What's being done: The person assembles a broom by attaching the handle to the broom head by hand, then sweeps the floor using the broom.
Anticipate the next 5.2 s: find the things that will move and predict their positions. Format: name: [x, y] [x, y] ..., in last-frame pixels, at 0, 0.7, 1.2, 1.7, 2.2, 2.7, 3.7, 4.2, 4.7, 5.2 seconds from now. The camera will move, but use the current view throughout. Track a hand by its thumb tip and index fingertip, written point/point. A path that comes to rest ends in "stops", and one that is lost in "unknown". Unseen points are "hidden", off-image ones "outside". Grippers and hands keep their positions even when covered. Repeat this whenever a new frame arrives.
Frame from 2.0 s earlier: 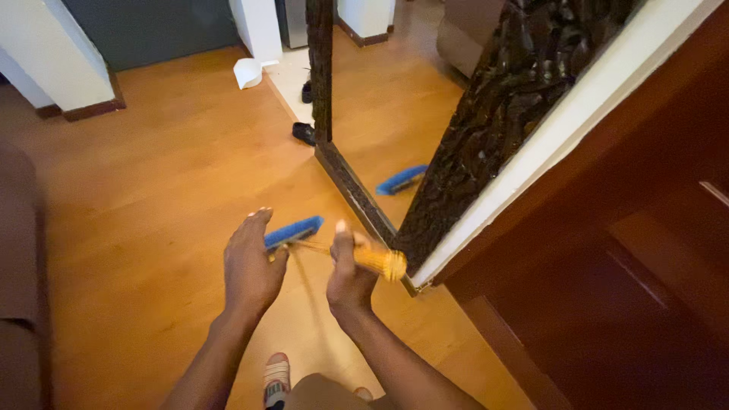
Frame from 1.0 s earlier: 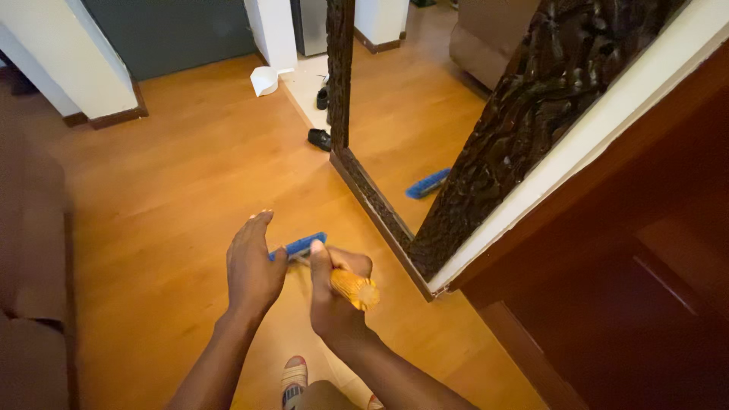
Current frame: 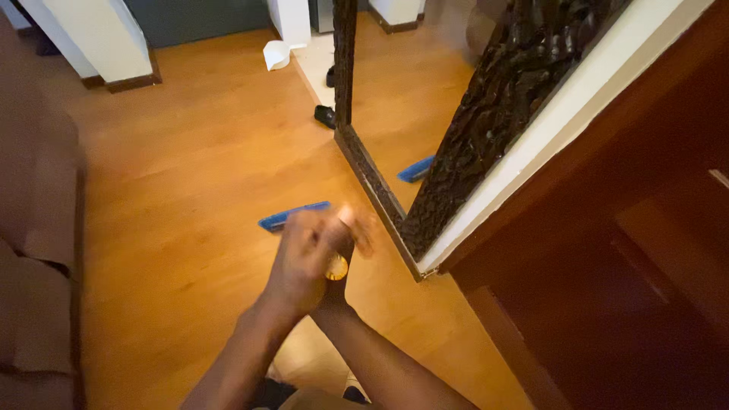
broom with blue head and wooden handle: [308, 233] [258, 253] [183, 280] [155, 334] [137, 313] [141, 303] [188, 208] [185, 178] [189, 162] [231, 130]
left hand: [346, 219]/[357, 251] [297, 263]/[281, 292] [216, 288]/[206, 338] [192, 359]/outside [183, 254]/[181, 320] [195, 250]/[196, 313] [194, 191]/[192, 235] [177, 157]/[178, 194] [166, 147]/[174, 190] [226, 118]/[235, 152]
right hand: [308, 235]/[308, 238] [318, 272]/[325, 243] [291, 289]/[293, 271] [286, 302]/[283, 287] [293, 307]/[289, 292] [291, 294]/[292, 284] [299, 251]/[300, 232] [270, 215]/[268, 189] [248, 193]/[240, 165] [263, 118]/[249, 128]

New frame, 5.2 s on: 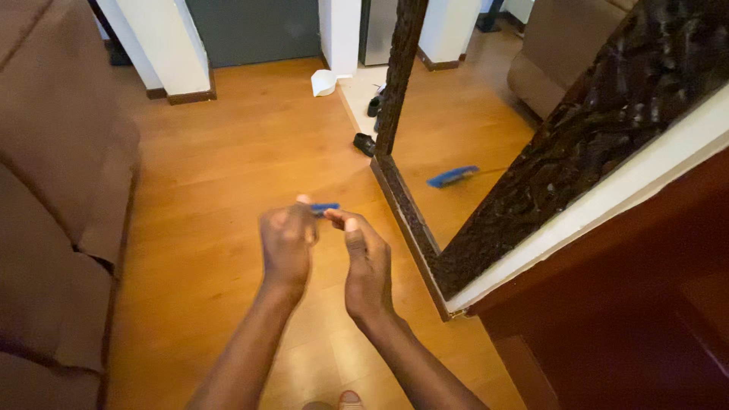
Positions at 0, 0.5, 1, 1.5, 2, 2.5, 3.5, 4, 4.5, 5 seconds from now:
broom with blue head and wooden handle: [310, 213] [337, 186] [321, 169] [287, 160] [262, 137] [263, 134] [291, 133] [301, 138] [312, 119] [321, 95]
left hand: [306, 200]/[310, 237] [348, 148]/[348, 189] [382, 134]/[367, 170] [294, 151]/[287, 129] [284, 141]/[283, 126] [291, 140]/[285, 120] [293, 136]/[291, 118] [301, 137]/[298, 116] [311, 147]/[307, 123] [370, 119]/[357, 100]
right hand: [351, 218]/[329, 214] [348, 224]/[349, 188] [328, 175]/[326, 176] [314, 152]/[315, 179] [283, 139]/[285, 165] [287, 146]/[279, 168] [316, 137]/[311, 160] [343, 151]/[332, 157] [360, 120]/[355, 132] [401, 53]/[393, 60]

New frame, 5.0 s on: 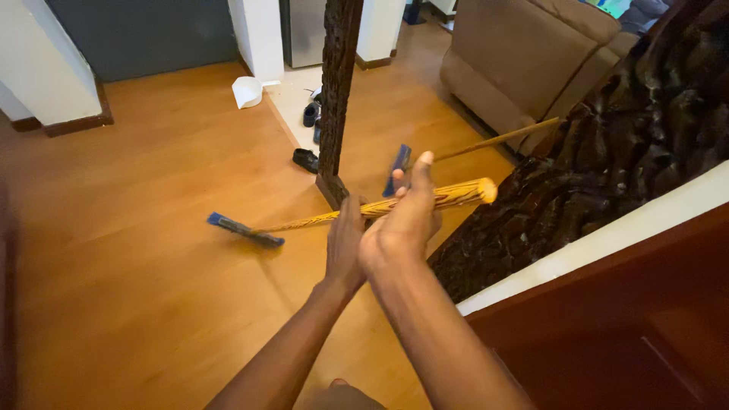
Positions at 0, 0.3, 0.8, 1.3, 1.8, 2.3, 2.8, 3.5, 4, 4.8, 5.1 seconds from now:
broom with blue head and wooden handle: [325, 219] [327, 225] [318, 217] [320, 252] [307, 240] [306, 232] [316, 238] [366, 289] [379, 343] outside outside
left hand: [385, 226]/[363, 197] [373, 211]/[360, 211] [380, 210]/[369, 208] [372, 247]/[366, 246] [352, 263]/[355, 258] [343, 251]/[342, 248] [346, 267]/[350, 254] [384, 329]/[369, 285] [412, 377]/[405, 348] outside outside
right hand: [430, 162]/[415, 165] [400, 167]/[415, 178] [416, 156]/[420, 183] [409, 202]/[416, 239] [373, 256]/[374, 287] [363, 255]/[359, 279] [383, 264]/[379, 293] [435, 296]/[420, 323] [465, 381]/outside outside outside

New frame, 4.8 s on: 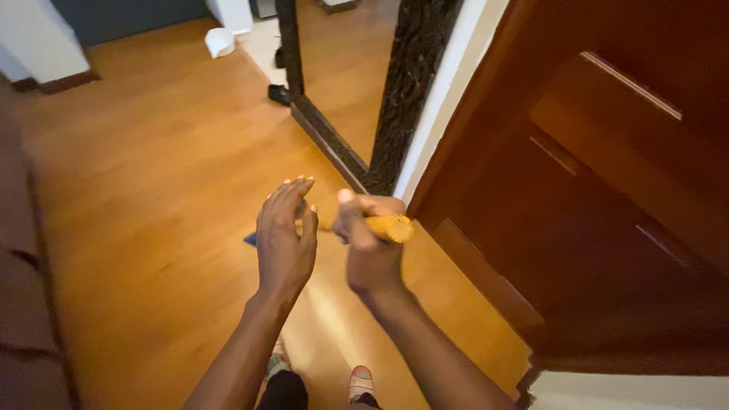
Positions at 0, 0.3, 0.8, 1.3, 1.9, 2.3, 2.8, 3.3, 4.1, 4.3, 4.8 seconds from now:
broom with blue head and wooden handle: [321, 227] [289, 234] [239, 265] [235, 269] [202, 264] [230, 270] [264, 257] [271, 254] [296, 282] [282, 250] [248, 270]
left hand: [312, 208]/[308, 181] [282, 239]/[276, 206] [209, 271]/[199, 236] [206, 280]/[189, 246] [200, 288]/[175, 248] [201, 281]/[182, 241] [199, 276]/[186, 235] [209, 268]/[198, 233] [241, 272]/[227, 231] [242, 266]/[230, 226] [233, 271]/[218, 232]
right hand: [347, 200]/[354, 240] [304, 220]/[317, 251] [282, 240]/[285, 274] [282, 252]/[279, 284] [236, 256]/[247, 290] [281, 250]/[278, 284] [307, 251]/[303, 284] [317, 269]/[314, 291] [336, 257]/[342, 297] [344, 253]/[340, 286] [286, 281]/[289, 312]

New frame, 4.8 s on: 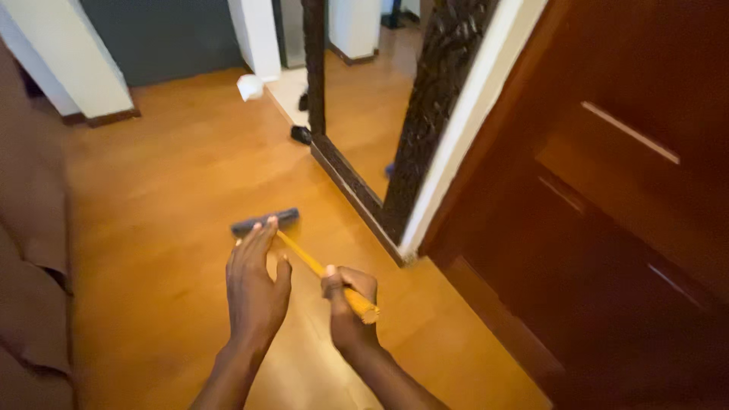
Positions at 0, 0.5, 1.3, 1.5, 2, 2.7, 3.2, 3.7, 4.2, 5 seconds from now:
broom with blue head and wooden handle: [298, 252] [306, 249] [313, 263] [282, 240] [238, 255] [185, 287] [188, 258] [190, 275] [197, 259] [191, 249]
left hand: [282, 257]/[273, 223] [265, 260]/[246, 222] [270, 263]/[245, 227] [276, 254]/[258, 226] [261, 230]/[293, 245] [171, 249]/[170, 304] [209, 247]/[207, 301] [191, 263]/[198, 314] [192, 250]/[211, 283] [169, 275]/[182, 307]
right hand: [329, 263]/[329, 294] [358, 250]/[351, 277] [352, 234]/[352, 261] [313, 220]/[316, 256] [251, 260]/[256, 279] [220, 295]/[239, 265] [230, 293]/[237, 274] [244, 299]/[239, 280] [230, 303]/[228, 293] [237, 295]/[232, 282]

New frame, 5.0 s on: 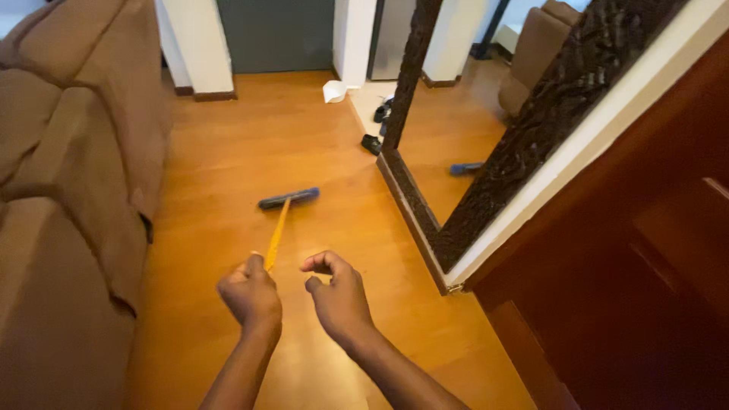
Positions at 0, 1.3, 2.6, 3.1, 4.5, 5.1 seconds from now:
broom with blue head and wooden handle: [279, 230] [297, 237] [293, 216] [312, 218] [337, 242] [394, 232]
left hand: [255, 249]/[261, 281] [288, 242]/[288, 279] [284, 217]/[284, 243] [331, 233]/[335, 256] [404, 231]/[383, 262] [398, 266]/[401, 228]
right hand: [309, 282]/[306, 269] [340, 270]/[325, 235] [344, 282]/[323, 239] [328, 261]/[334, 233] [316, 260]/[328, 261] [449, 207]/[456, 231]

